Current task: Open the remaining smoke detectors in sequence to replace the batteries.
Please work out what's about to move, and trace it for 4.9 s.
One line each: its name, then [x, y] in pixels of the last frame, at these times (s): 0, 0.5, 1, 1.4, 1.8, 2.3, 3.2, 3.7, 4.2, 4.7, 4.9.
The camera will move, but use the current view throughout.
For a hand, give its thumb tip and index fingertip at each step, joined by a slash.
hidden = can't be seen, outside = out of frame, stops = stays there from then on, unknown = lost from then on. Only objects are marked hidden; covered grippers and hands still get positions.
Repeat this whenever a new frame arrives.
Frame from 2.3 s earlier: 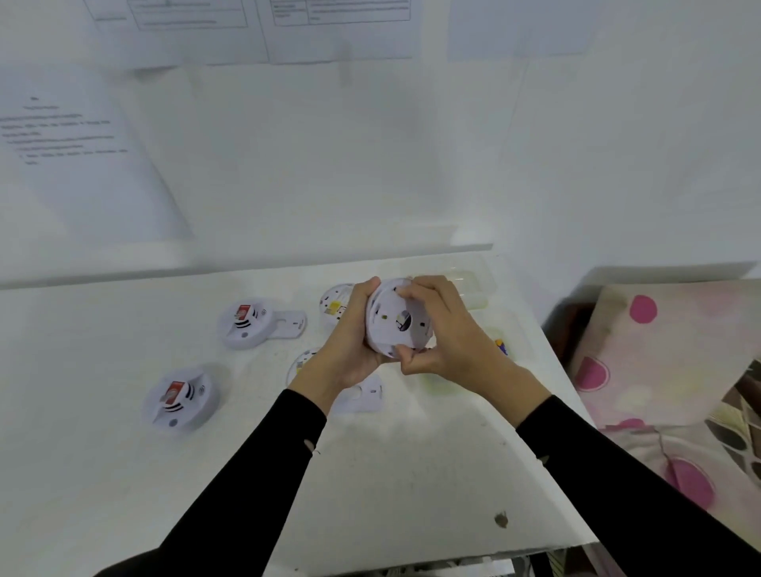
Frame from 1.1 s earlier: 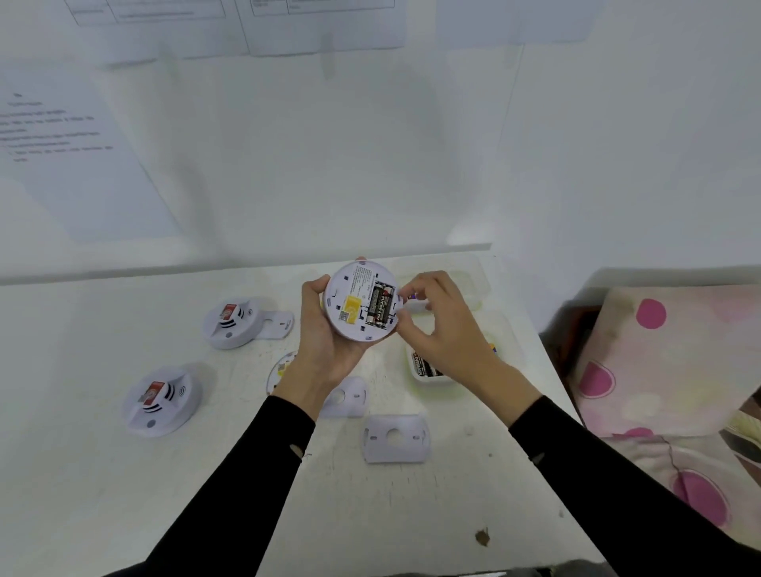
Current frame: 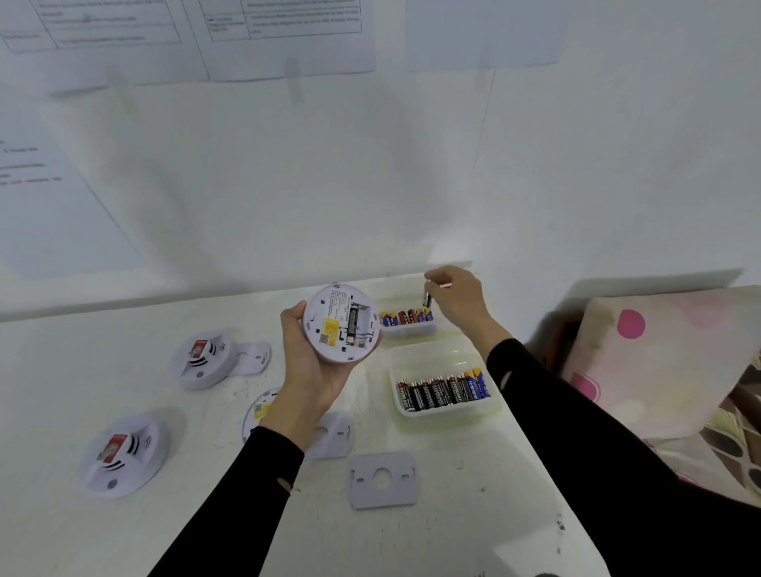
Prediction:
white round smoke detector: [341, 322] [343, 319] [357, 318] [345, 316] [339, 319] [314, 330] [181, 347] [67, 350] [88, 369] stops
white mounting plate: [383, 479] [383, 479] [383, 479] [383, 479] [383, 479] [383, 479] [252, 416] [128, 369] [134, 371] [148, 371] [148, 371]
black AA battery: [352, 324] [354, 320] [369, 317] [366, 314] [410, 286] hidden hidden hidden hidden hidden hidden
left hand: [314, 303]/[348, 290] [316, 298]/[351, 285] [332, 295]/[363, 284] [318, 300]/[360, 291] [315, 301]/[352, 291] [291, 310]/[324, 304] [145, 326]/[191, 327] [38, 339]/[55, 350] [71, 352]/[78, 372] [74, 370]/[74, 361] [116, 474]/[136, 409]
right hand: [430, 282]/[426, 277] [407, 286]/[395, 277] [371, 343]/[363, 294] [377, 337]/[348, 314] [409, 272]/[406, 267] [377, 328]/[370, 324] [230, 447]/[237, 400] [105, 390]/[115, 356] [110, 392]/[123, 355] [123, 398]/[126, 402] [145, 411]/[143, 418]

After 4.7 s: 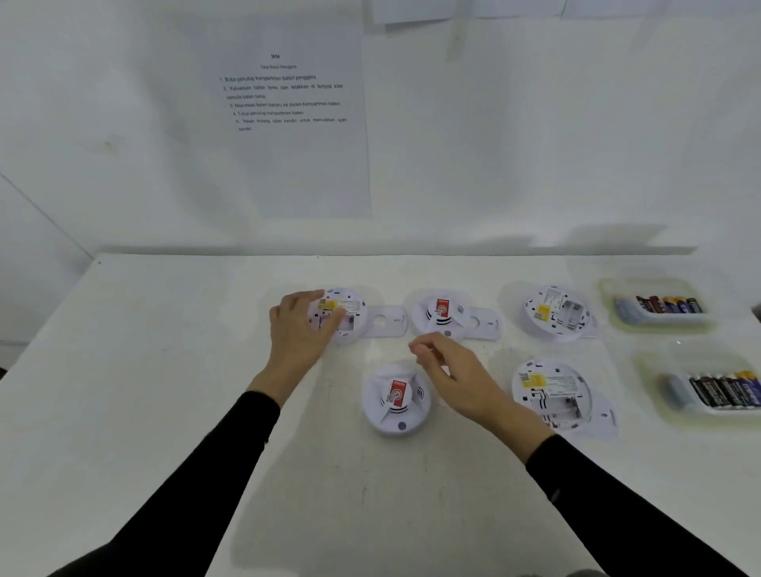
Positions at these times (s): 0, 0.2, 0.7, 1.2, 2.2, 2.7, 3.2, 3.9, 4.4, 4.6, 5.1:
white round smoke detector: [397, 399] [401, 398] [468, 351] [606, 327] [625, 316] [683, 308] [700, 294] [652, 284] [644, 285] [643, 283] [673, 286]
white mounting plate: hidden hidden [472, 349] [619, 328] [657, 472] stops
blue and yellow AA battery: hidden hidden hidden hidden [651, 334] [709, 329] [707, 314] [742, 254] [663, 298] hidden hidden
blue and yellow AA battery: hidden hidden hidden hidden [642, 324] [701, 320] [718, 306] [670, 292] [663, 293] [662, 291] [723, 297]
left hand: [343, 311]/[325, 302] [421, 417]/[401, 357] [450, 332]/[468, 304] [567, 284]/[599, 274] [609, 291]/[634, 274] [667, 276]/[693, 263] [685, 264]/[710, 251] [636, 257]/[655, 246] [627, 259]/[651, 247] [624, 259]/[650, 245] [655, 257]/[684, 243]
right hand: [419, 347]/[410, 350] [438, 363]/[422, 368] [487, 362]/[489, 326] [634, 371]/[631, 292] [690, 505]/[659, 459] [741, 318]/[729, 313] [739, 300]/[729, 302] outside [668, 294]/[661, 290] [717, 261]/[705, 254] [714, 318]/[731, 269]

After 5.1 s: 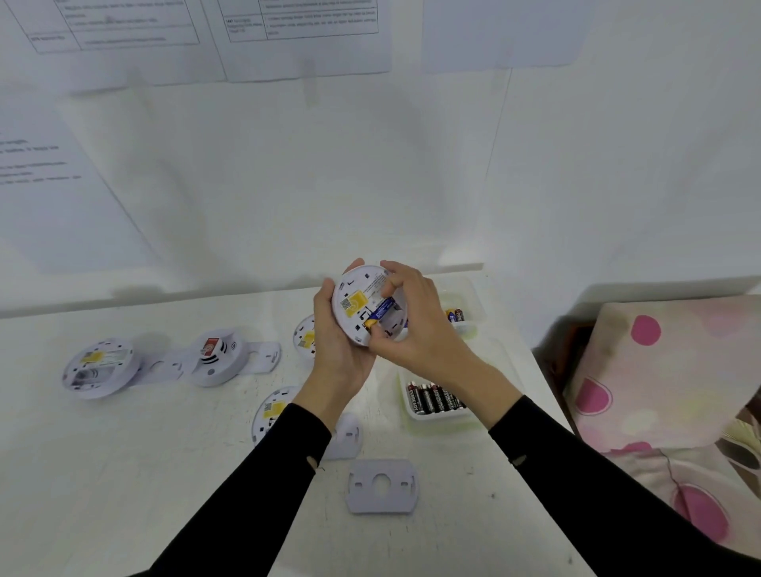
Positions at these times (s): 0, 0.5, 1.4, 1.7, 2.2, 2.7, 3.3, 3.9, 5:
white round smoke detector: [369, 305] [372, 306] [353, 310] [350, 312] [320, 348] [195, 384] [76, 449] [81, 460] [87, 459]
white mounting plate: [382, 485] [382, 485] [382, 485] [382, 485] [379, 487] [273, 508] [155, 458] stops
white round smoke detector: [215, 357] [215, 357] [215, 357] [215, 357] [215, 357] [215, 357] [215, 357] [217, 355] [284, 350]
blue and yellow AA battery: [379, 312] [383, 316] [429, 309] hidden hidden hidden hidden hidden hidden
left hand: [335, 280]/[367, 265] [338, 282]/[369, 270] [320, 292]/[352, 280] [315, 294]/[348, 280] [298, 321]/[337, 319] [180, 374]/[207, 357] [70, 422]/[79, 420] [62, 434]/[88, 431] [233, 325]/[281, 311]
right hand: [375, 331]/[382, 286] [378, 338]/[379, 286] [425, 297]/[426, 295] [424, 304]/[418, 296] [372, 510]/[372, 479] [258, 541]/[258, 498] [130, 487]/[141, 437] [177, 379]/[201, 333] [256, 369]/[286, 292]

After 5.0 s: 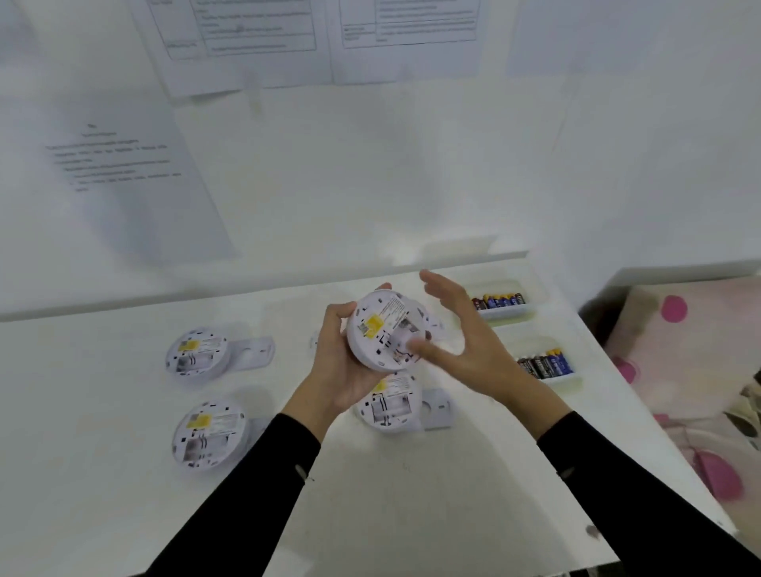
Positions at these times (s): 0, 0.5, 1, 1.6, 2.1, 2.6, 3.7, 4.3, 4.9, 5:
white round smoke detector: [388, 330] [426, 326] [451, 327] [457, 315] [461, 307] [469, 306] [460, 299] stops
black Eveready AA battery: hidden hidden [508, 363] [504, 326] [498, 325] [494, 326] [483, 316] [483, 315] [490, 319] [491, 320]
black Eveready AA battery: hidden hidden hidden hidden hidden hidden [518, 360] [539, 296] [515, 305] [512, 307]
left hand: [364, 305]/[400, 292] [404, 300]/[448, 299] [438, 305]/[478, 303] [443, 293]/[468, 284] [447, 283]/[474, 274] [451, 281]/[494, 276] [444, 276]/[477, 270] [446, 273]/[476, 270] [448, 278]/[486, 283] [447, 279]/[491, 284]
right hand: [405, 340]/[420, 273] [521, 345]/[505, 342] [498, 367]/[500, 356] [515, 317]/[517, 316] [515, 314]/[515, 317] [514, 326]/[507, 323] [508, 366]/[508, 360] [556, 298]/[554, 287] [494, 313]/[491, 312] [495, 311]/[488, 309]

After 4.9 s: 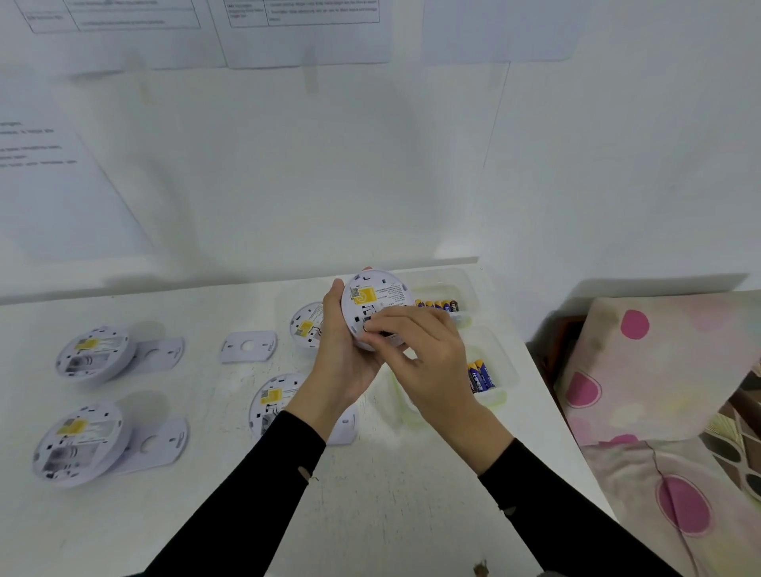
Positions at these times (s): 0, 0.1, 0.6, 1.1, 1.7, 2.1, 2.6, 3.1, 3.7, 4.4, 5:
white round smoke detector: [377, 308] [377, 308] [389, 313] [348, 305] [216, 297] [155, 303] [92, 311] [113, 310] [120, 305] [115, 300] [117, 312]
white mounting plate: [247, 346] [247, 346] [247, 346] [247, 346] [247, 346] [247, 346] [235, 349] [185, 274] [135, 304] [156, 300] [154, 311]
black Eveready AA battery: [388, 330] [389, 331] [395, 335] [356, 326] [245, 320] [188, 325] [134, 333] [158, 331] hidden hidden hidden
black Eveready AA battery: [408, 316] [405, 318] [392, 324] [355, 314] [244, 306] [184, 314] [131, 321] [154, 320] hidden hidden hidden
left hand: [342, 283]/[392, 290] [341, 284]/[394, 291] [340, 283]/[394, 290] [336, 310]/[346, 288] [222, 302]/[229, 277] [137, 294]/[179, 291] [80, 301]/[128, 295] [105, 298]/[151, 294] [110, 301]/[155, 285] [112, 291]/[147, 284] [114, 291]/[152, 291]
right hand: [371, 325]/[372, 324] [375, 323]/[372, 320] [414, 296]/[399, 286] [379, 286]/[362, 286] [264, 277]/[253, 276] [233, 269]/[224, 274] [227, 361]/[231, 330] [160, 292]/[190, 250] [108, 325]/[140, 276] [176, 291]/[181, 278] [164, 320]/[167, 292]

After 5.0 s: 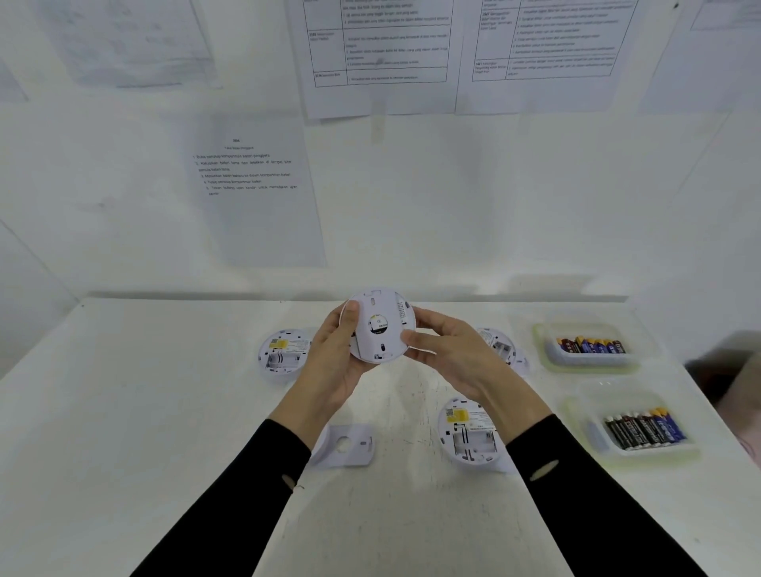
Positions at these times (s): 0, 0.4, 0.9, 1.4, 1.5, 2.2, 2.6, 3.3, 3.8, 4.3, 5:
white round smoke detector: [285, 353] [285, 353] [285, 353] [287, 353] [285, 354] [286, 343] [385, 325] [542, 375] [542, 373] [563, 348] [578, 345]
white mounting plate: [332, 360] [332, 360] [332, 360] [332, 360] [332, 360] [332, 358] [453, 368] [571, 513] stops
white round smoke detector: [379, 325] [385, 337] [400, 353] [399, 351] [400, 351] [408, 356] stops
blue and yellow AA battery: hidden hidden hidden hidden hidden hidden hidden hidden [604, 433] [616, 360] [614, 355]
left hand: [355, 304]/[369, 305] [341, 303]/[362, 311] [318, 333]/[321, 318] [281, 353]/[271, 356] [277, 355]/[271, 355] [271, 353]/[277, 349] [370, 337]/[366, 325] [531, 384]/[533, 359] [520, 355]/[536, 355] [537, 336]/[563, 334] [550, 335]/[579, 337]
right hand: [401, 335]/[395, 309] [417, 347]/[403, 327] [414, 338]/[409, 331] [401, 324]/[387, 334] [403, 324]/[389, 333] [339, 373]/[333, 344] [458, 393]/[454, 355] [597, 494]/[588, 478] [596, 424]/[592, 417] [616, 345]/[625, 348] [584, 360]/[617, 324]

